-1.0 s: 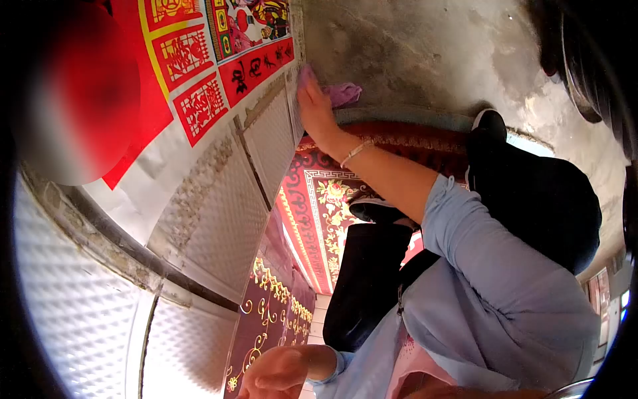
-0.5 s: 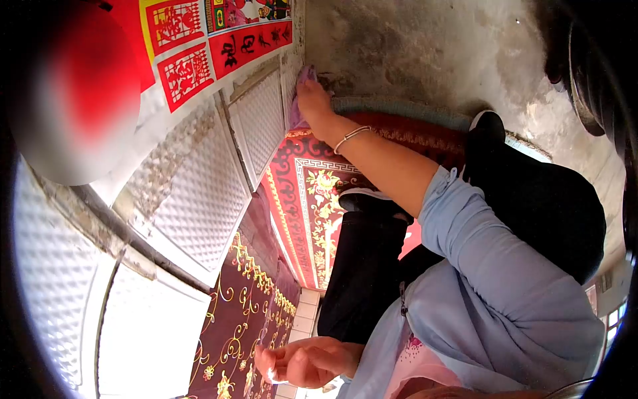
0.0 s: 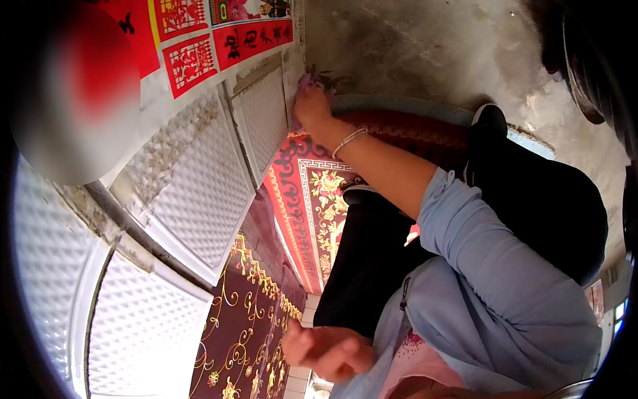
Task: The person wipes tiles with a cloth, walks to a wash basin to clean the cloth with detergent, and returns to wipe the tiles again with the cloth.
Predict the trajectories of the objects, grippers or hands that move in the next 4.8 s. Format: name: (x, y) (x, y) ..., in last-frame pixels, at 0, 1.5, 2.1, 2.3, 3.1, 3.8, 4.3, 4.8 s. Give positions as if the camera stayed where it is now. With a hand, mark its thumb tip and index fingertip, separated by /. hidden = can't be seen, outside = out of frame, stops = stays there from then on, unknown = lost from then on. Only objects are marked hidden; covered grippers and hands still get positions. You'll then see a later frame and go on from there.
purple cleaning cloth: (300, 102) (300, 94) (304, 90) (299, 86) (303, 90) (299, 86) (295, 91) (293, 88)
left hand: (346, 349)/(354, 339) (334, 320)/(345, 319) (334, 306)/(342, 312) (331, 306)/(341, 311) (316, 306)/(328, 309) (322, 308)/(333, 302) (326, 310)/(338, 301) (333, 313)/(342, 301)
right hand: (298, 94)/(299, 92) (294, 93)/(295, 91) (290, 102)/(291, 97) (298, 76)/(299, 77) (292, 97)/(294, 101) (297, 79)/(299, 80) stops

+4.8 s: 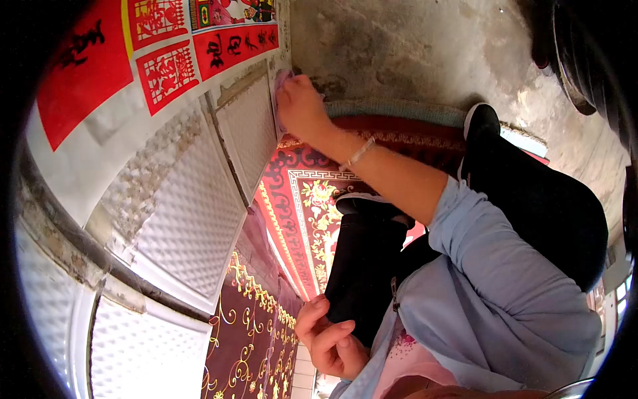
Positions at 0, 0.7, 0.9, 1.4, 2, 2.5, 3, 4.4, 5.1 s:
purple cleaning cloth: (280, 97) (291, 100) (290, 102) (290, 98) (283, 105) (289, 106) (288, 123) (296, 99) (293, 103)
left hand: (340, 335)/(348, 320) (341, 335)/(347, 317) (346, 332)/(349, 313) (349, 334)/(350, 313) (351, 333)/(351, 313) (361, 334)/(358, 315) (358, 331)/(357, 312) (363, 314)/(359, 293) (369, 309)/(367, 287)
right hand: (284, 88)/(284, 88) (286, 92)/(290, 92) (279, 112)/(280, 108) (282, 105)/(284, 108) (281, 97)/(284, 97) (289, 83)/(291, 88) (283, 100)/(286, 96) (290, 65)/(294, 66) (290, 73)/(293, 73)

